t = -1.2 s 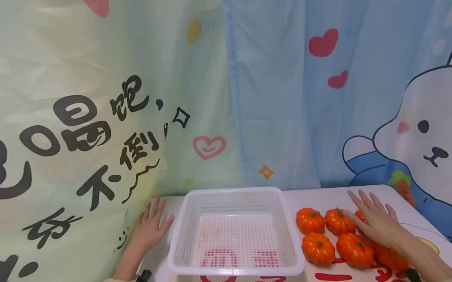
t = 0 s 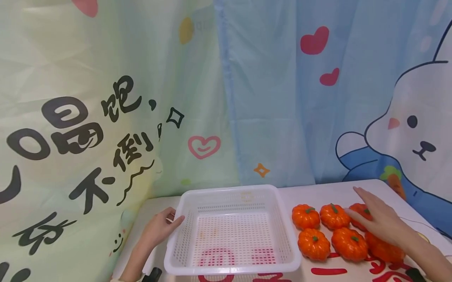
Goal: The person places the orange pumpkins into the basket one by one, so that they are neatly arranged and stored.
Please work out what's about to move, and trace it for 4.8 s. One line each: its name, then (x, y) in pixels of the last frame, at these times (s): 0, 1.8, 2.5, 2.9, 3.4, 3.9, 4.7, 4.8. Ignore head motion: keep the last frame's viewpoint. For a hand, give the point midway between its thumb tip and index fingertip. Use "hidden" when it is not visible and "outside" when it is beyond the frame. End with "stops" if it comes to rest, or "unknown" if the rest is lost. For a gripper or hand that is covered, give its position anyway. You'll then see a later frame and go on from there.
small orange pumpkin: (385, 248) (385, 248) (386, 245) (388, 243) (390, 238) (387, 230) (373, 222) (370, 221)

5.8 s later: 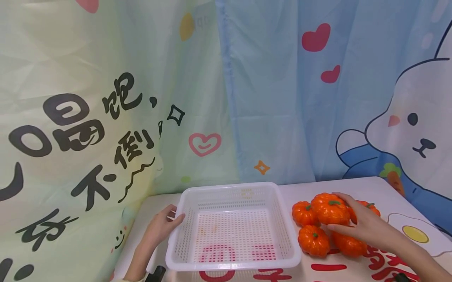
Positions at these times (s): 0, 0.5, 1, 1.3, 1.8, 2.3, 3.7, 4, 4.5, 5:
small orange pumpkin: (330, 209) (307, 206) (284, 204) (270, 205) (249, 204) (233, 204) (209, 219) (207, 219) stops
right hand: (335, 206) (312, 204) (289, 202) (276, 202) (255, 202) (239, 203) (216, 217) stops

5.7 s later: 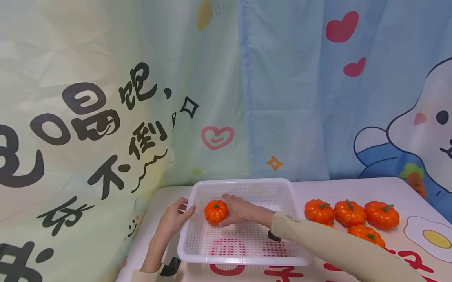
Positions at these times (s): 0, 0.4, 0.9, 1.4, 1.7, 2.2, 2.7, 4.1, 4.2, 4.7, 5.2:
right hand: (227, 208) (231, 203) (245, 200) (269, 197) (289, 193) (319, 189) (352, 200) (391, 209) (390, 210) (387, 213) (387, 213)

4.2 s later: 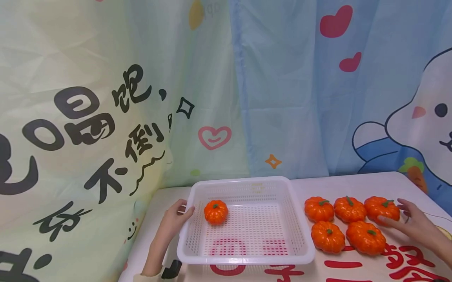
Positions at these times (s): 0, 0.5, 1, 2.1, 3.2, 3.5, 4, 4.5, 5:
small orange pumpkin: (381, 211) (382, 211) (382, 211) (384, 202) (364, 191) (357, 188) (339, 180) (321, 180) (302, 180)
right hand: (390, 205) (388, 208) (388, 208) (393, 201) (374, 189) (367, 188) (348, 180) (330, 180) (310, 179)

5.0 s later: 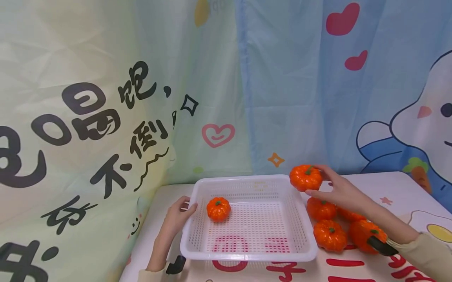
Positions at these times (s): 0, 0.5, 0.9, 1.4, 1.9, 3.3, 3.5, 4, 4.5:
small orange pumpkin: (306, 178) (285, 178) (267, 182) (248, 194) (238, 206) (222, 231) (220, 232) (216, 232) (216, 233)
right hand: (313, 178) (293, 178) (276, 181) (255, 192) (244, 205) (229, 227) stops

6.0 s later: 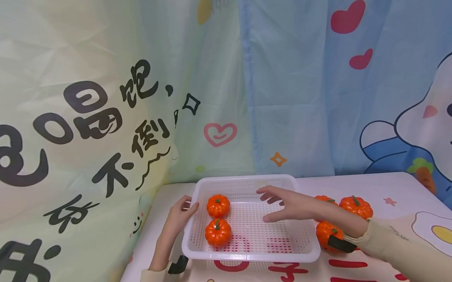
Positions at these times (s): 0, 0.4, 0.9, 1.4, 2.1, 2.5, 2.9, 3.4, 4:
right hand: (265, 203) (281, 197) (305, 191) (334, 190) (372, 203) (382, 215) (376, 228) (374, 232) (374, 233)

